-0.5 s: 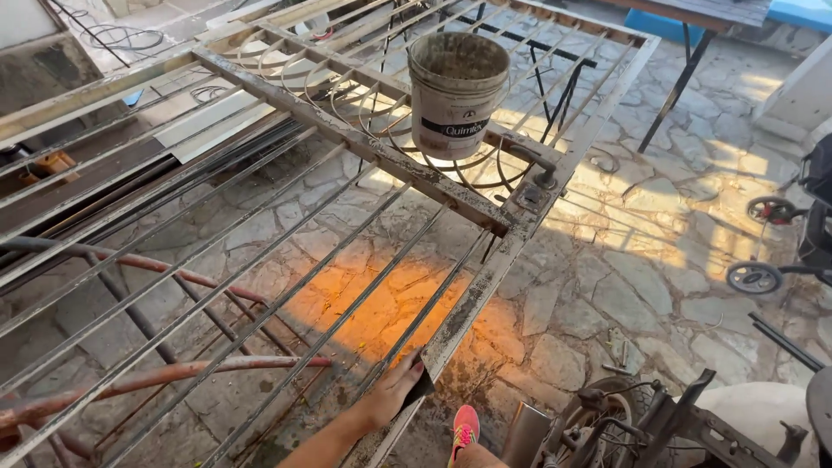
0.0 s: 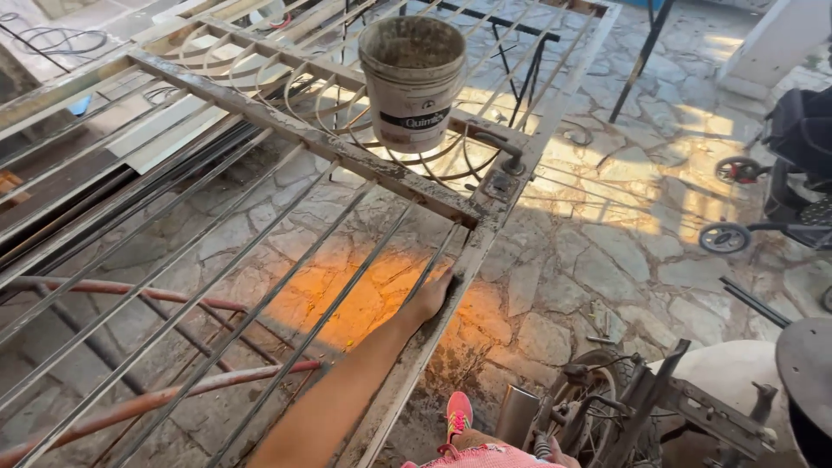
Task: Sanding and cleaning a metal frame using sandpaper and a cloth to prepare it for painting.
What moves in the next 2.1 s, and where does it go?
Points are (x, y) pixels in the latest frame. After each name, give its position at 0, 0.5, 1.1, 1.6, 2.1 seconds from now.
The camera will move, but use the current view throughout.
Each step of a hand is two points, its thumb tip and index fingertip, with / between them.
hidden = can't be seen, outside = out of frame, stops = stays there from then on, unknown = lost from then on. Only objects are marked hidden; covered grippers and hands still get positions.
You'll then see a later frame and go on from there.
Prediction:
dark piece of sandpaper: (424, 335) (442, 287) (453, 296) (449, 311) (445, 329)
left hand: (459, 271)/(452, 282) (445, 266)/(440, 280) (454, 270)/(445, 278) (451, 332)/(441, 313) (465, 322)/(450, 309)

